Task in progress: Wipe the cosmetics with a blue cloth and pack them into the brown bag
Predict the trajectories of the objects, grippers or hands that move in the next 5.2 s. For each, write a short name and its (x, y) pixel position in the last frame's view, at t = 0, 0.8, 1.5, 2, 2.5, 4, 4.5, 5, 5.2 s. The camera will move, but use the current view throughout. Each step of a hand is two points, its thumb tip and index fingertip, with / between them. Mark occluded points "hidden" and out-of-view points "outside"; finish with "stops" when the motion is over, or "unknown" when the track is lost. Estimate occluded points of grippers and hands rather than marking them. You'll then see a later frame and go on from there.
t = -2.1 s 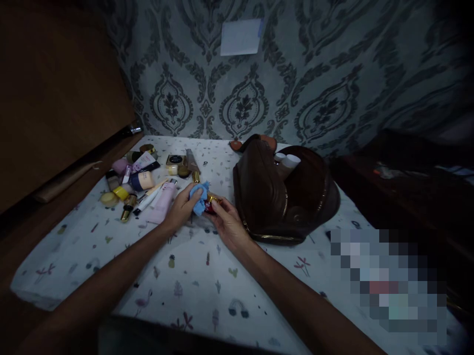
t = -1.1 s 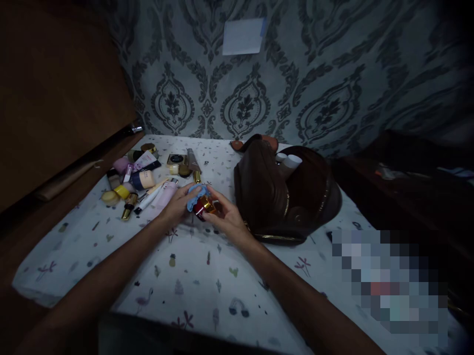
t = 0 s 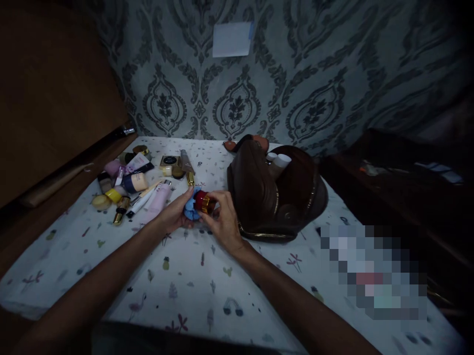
blue cloth: (191, 207) (192, 193) (197, 201) (193, 194) hidden (256, 188) stops
red jar with gold lid: (204, 203) (210, 203) (208, 212) (208, 208) (228, 195) (267, 197) stops
left hand: (196, 186)/(205, 199) (198, 191)/(199, 192) (205, 200)/(200, 205) (199, 189)/(199, 186) (223, 188)/(218, 185) (258, 194)/(272, 192) (257, 196)/(274, 192) stops
right hand: (200, 210)/(205, 196) (198, 211)/(207, 195) (193, 222)/(198, 201) (191, 220)/(201, 195) (208, 209)/(219, 179) (259, 202)/(262, 195) unknown

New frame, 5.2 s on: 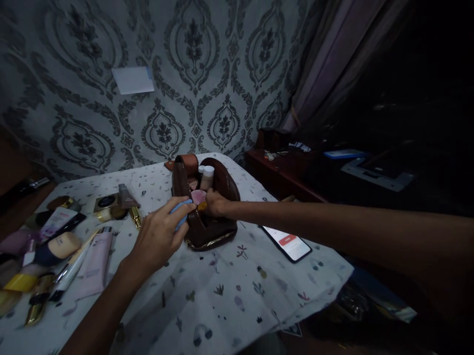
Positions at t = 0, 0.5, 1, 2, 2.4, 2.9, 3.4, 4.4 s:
blue cloth: (181, 210) (182, 211) (178, 224) hidden hidden hidden (51, 232) hidden
beige bottle with navy cap: (58, 248) (58, 248) (58, 248) (58, 248) (58, 248) (54, 237) (49, 225) (73, 233)
left hand: (182, 217)/(197, 206) (183, 217)/(199, 204) (181, 226)/(192, 206) (126, 243)/(134, 231) (114, 234)/(119, 219) (56, 237)/(59, 225) (54, 228)/(65, 220) unknown
right hand: (199, 212)/(204, 197) (221, 250)/(209, 233) (212, 247)/(197, 219) (136, 269)/(127, 268) (134, 272)/(124, 276) (132, 274)/(124, 279) (134, 273)/(125, 278) (136, 272)/(126, 272)

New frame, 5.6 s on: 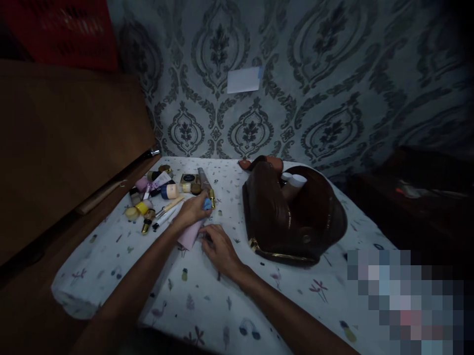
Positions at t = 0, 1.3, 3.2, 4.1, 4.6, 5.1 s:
blue cloth: (207, 204) (203, 206) (197, 203) (195, 203) (197, 204) (203, 226)
pink tube with silver cap: (192, 232) (212, 232) (221, 221) (225, 218) (230, 216) (230, 224)
left hand: (210, 211)/(209, 202) (212, 202)/(207, 206) (209, 198)/(204, 195) (208, 194)/(205, 198) (213, 199)/(209, 203) (224, 218)/(227, 218)
right hand: (205, 240)/(198, 235) (211, 233)/(212, 224) (218, 237)/(225, 221) (228, 226)/(224, 218) (232, 220)/(233, 218) (233, 218)/(230, 218)

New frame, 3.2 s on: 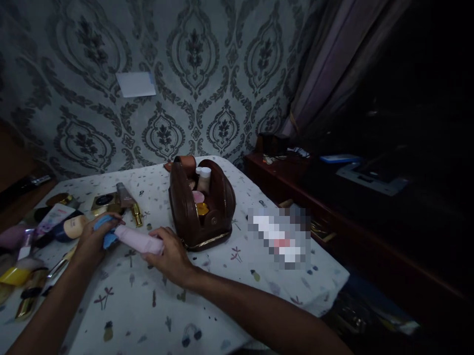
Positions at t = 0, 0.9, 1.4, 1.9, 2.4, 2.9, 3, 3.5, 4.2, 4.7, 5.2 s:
blue cloth: (107, 231) (105, 231) (105, 232) (115, 257) (135, 238) (137, 229) (142, 227) (146, 232) (140, 230) (130, 230) (128, 233)
pink tube with silver cap: (139, 240) (137, 236) (142, 231) (144, 240) (149, 229) (149, 232) (155, 230) (160, 230) (151, 230) (144, 232) (138, 229)
left hand: (121, 219)/(117, 217) (120, 214)/(121, 219) (124, 218)/(125, 223) (135, 237)/(147, 232) (149, 224)/(151, 218) (128, 212)/(134, 210) (138, 217)/(139, 211) (153, 229)/(151, 221) (151, 231)/(148, 216) (140, 221)/(142, 218) (136, 216)/(136, 217)
right hand: (142, 257)/(148, 235) (144, 242)/(143, 233) (145, 235)/(152, 230) (146, 231)/(149, 232) (145, 235)/(150, 218) (147, 231)/(149, 221) (155, 224)/(154, 218) (156, 224)/(156, 219) (138, 253)/(151, 218) (140, 250)/(155, 219) (140, 250)/(143, 222)

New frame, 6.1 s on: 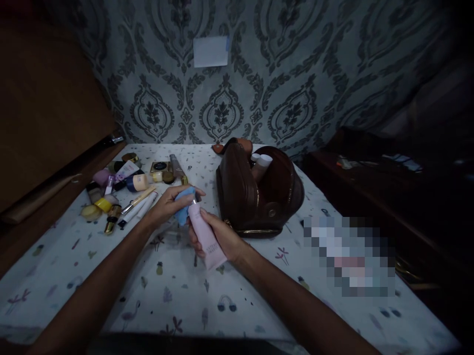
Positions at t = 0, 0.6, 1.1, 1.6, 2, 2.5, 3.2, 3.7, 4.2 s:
blue cloth: (184, 202) (181, 197) (175, 194) (170, 191) (175, 190) (194, 199) (185, 206) (181, 215) hidden
pink tube with silver cap: (205, 235) (201, 230) (196, 221) (194, 221) (189, 219) (203, 214) (192, 214) (182, 226) (184, 223)
left hand: (196, 195)/(202, 196) (193, 195)/(187, 201) (188, 190)/(183, 196) (184, 185)/(180, 191) (181, 177)/(186, 182) (200, 190)/(202, 195) (197, 205)/(199, 205) (192, 221)/(194, 211) unknown
right hand: (198, 205)/(188, 222) (195, 208)/(182, 222) (195, 206)/(183, 223) (195, 209)/(185, 220) (191, 214)/(188, 202) (189, 219)/(205, 191) (195, 212)/(209, 192) (198, 207)/(197, 205) (198, 208)/(199, 210)

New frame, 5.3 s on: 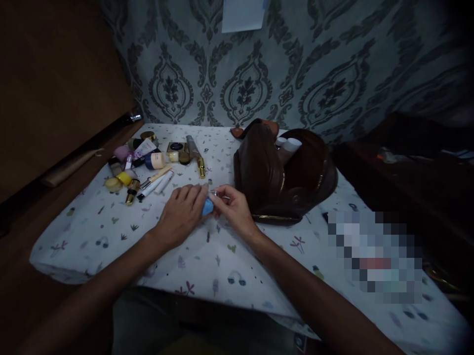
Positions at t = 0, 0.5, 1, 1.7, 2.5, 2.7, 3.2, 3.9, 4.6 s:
blue cloth: (207, 206) (184, 197) (187, 200) (228, 187) (267, 177) stops
pink tube with silver cap: (207, 193) (198, 200) (203, 199) (269, 164) (352, 156) (322, 143) (281, 131) (280, 133) (285, 138)
left hand: (208, 209)/(204, 185) (191, 202)/(189, 187) (191, 202)/(193, 192) (248, 186)/(237, 190) (285, 178)/(278, 169) (287, 179)/(278, 169) (284, 178)/(280, 169) (284, 180)/(280, 168) (283, 181)/(287, 166)
right hand: (208, 194)/(212, 195) (211, 190)/(213, 202) (214, 185)/(216, 200) (272, 187)/(254, 174) (350, 167)/(342, 143) (325, 152)/(327, 143) (279, 146)/(274, 137) (277, 148)/(274, 140) (286, 132)/(284, 129)

